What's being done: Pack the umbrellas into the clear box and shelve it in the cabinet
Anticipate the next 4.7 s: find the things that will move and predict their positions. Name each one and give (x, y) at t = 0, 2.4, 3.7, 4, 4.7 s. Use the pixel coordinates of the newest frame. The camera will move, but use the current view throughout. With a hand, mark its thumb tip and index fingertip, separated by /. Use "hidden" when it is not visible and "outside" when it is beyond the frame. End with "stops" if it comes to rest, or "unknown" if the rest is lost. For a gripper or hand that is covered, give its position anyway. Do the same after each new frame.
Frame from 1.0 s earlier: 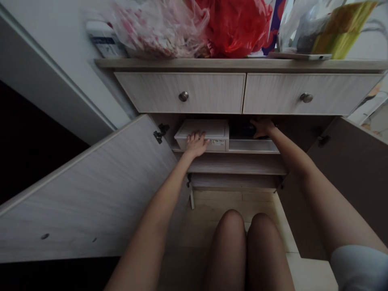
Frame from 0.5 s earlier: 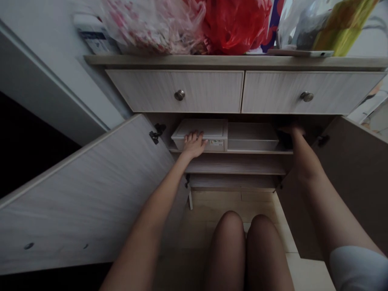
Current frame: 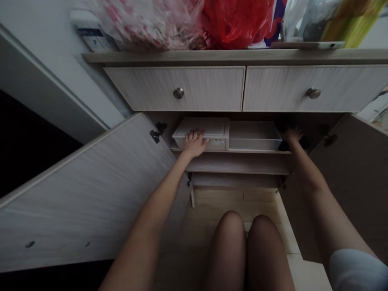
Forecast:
left wood-grain cabinet door: (100, 204) (173, 188) (197, 159) stops
right wood-grain cabinet door: (346, 186) hidden (286, 159) stops
left hand: (207, 139)/(203, 132) (160, 221)/(164, 210) (234, 148)/(234, 151) (235, 145)/(234, 149) (235, 143)/(235, 145)

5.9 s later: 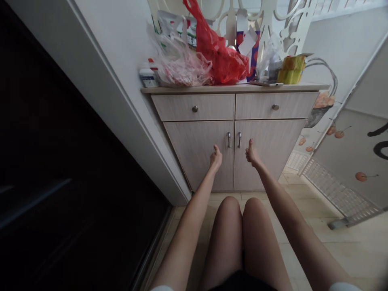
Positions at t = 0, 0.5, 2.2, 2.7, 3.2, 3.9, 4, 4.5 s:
left wood-grain cabinet door: (202, 154) (202, 154) (168, 179) (149, 182) (145, 175) stops
right wood-grain cabinet door: (267, 153) (267, 153) (306, 177) (315, 175) (327, 172) stops
left hand: (215, 145)/(221, 159) (222, 141)/(225, 153) (153, 198)/(151, 195) (120, 202)/(119, 203) (183, 168)/(182, 164) (229, 142)/(230, 143) (229, 141)/(230, 143) (230, 154)/(231, 155)

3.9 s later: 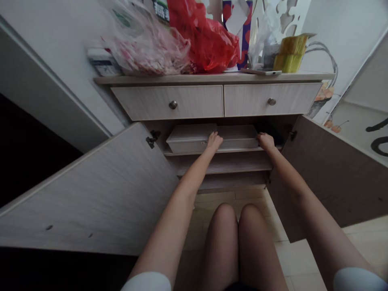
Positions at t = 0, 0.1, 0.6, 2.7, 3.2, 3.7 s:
clear plastic box: (238, 137) (238, 138) (244, 148) (238, 193) (241, 195) (241, 195)
navy folded umbrella: hidden hidden hidden (258, 142) (242, 186) (236, 184)
left hand: (220, 142)/(221, 144) (220, 141)/(220, 144) (220, 159)/(221, 159) (210, 195)/(214, 191) stops
right hand: (259, 139)/(258, 140) (259, 139)/(258, 140) (269, 155)/(268, 156) (267, 147)/(267, 143) (260, 184)/(255, 181) (255, 185)/(249, 180)

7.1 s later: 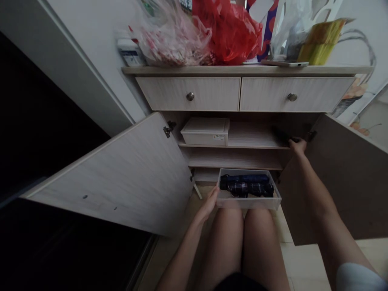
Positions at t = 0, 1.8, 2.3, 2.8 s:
dark blue patterned folded umbrella: (285, 137) (248, 196) stops
left hand: (219, 186)/(222, 181) (220, 187)/(222, 182) (206, 138)/(203, 129) (202, 136)/(208, 133)
right hand: (289, 141)/(291, 138) (270, 182)/(261, 186) (273, 183)/(264, 186) (273, 183)/(264, 186)

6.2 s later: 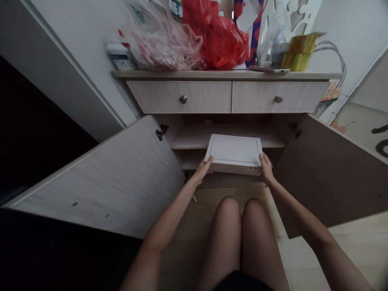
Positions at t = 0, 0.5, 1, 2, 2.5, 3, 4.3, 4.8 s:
left wood-grain cabinet door: (112, 182) (112, 182) (112, 182) (112, 182) (112, 182) (112, 182) (134, 181) (184, 164)
right wood-grain cabinet door: (327, 175) (327, 175) (327, 175) (327, 175) (327, 175) (327, 175) (324, 177) (290, 163)
white plastic box casing: (235, 154) (233, 137) (232, 136) (231, 129) stops
left hand: (213, 156)/(212, 155) (218, 146)/(216, 142) (215, 146)/(211, 144) (214, 137)/(214, 137) (213, 133)/(213, 135) (214, 131)/(213, 133) (104, 216)/(107, 211) (189, 185)/(186, 183)
right hand: (260, 154)/(257, 152) (259, 131)/(253, 136) (259, 134)/(255, 133) (249, 136)/(249, 135) (249, 132)/(248, 132) (248, 130)/(248, 132) (370, 200)/(363, 197) (300, 188)/(299, 185)

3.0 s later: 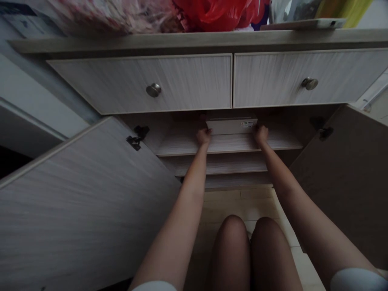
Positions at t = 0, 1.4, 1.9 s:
left wood-grain cabinet door: (79, 214) (101, 212) (172, 180)
right wood-grain cabinet door: (350, 186) (356, 187) (312, 171)
white plastic box casing: (231, 124) (235, 132) (235, 132)
left hand: (211, 130)/(210, 132) outside (172, 235)/(171, 223)
right hand: (255, 127)/(254, 129) outside (363, 243)/(349, 226)

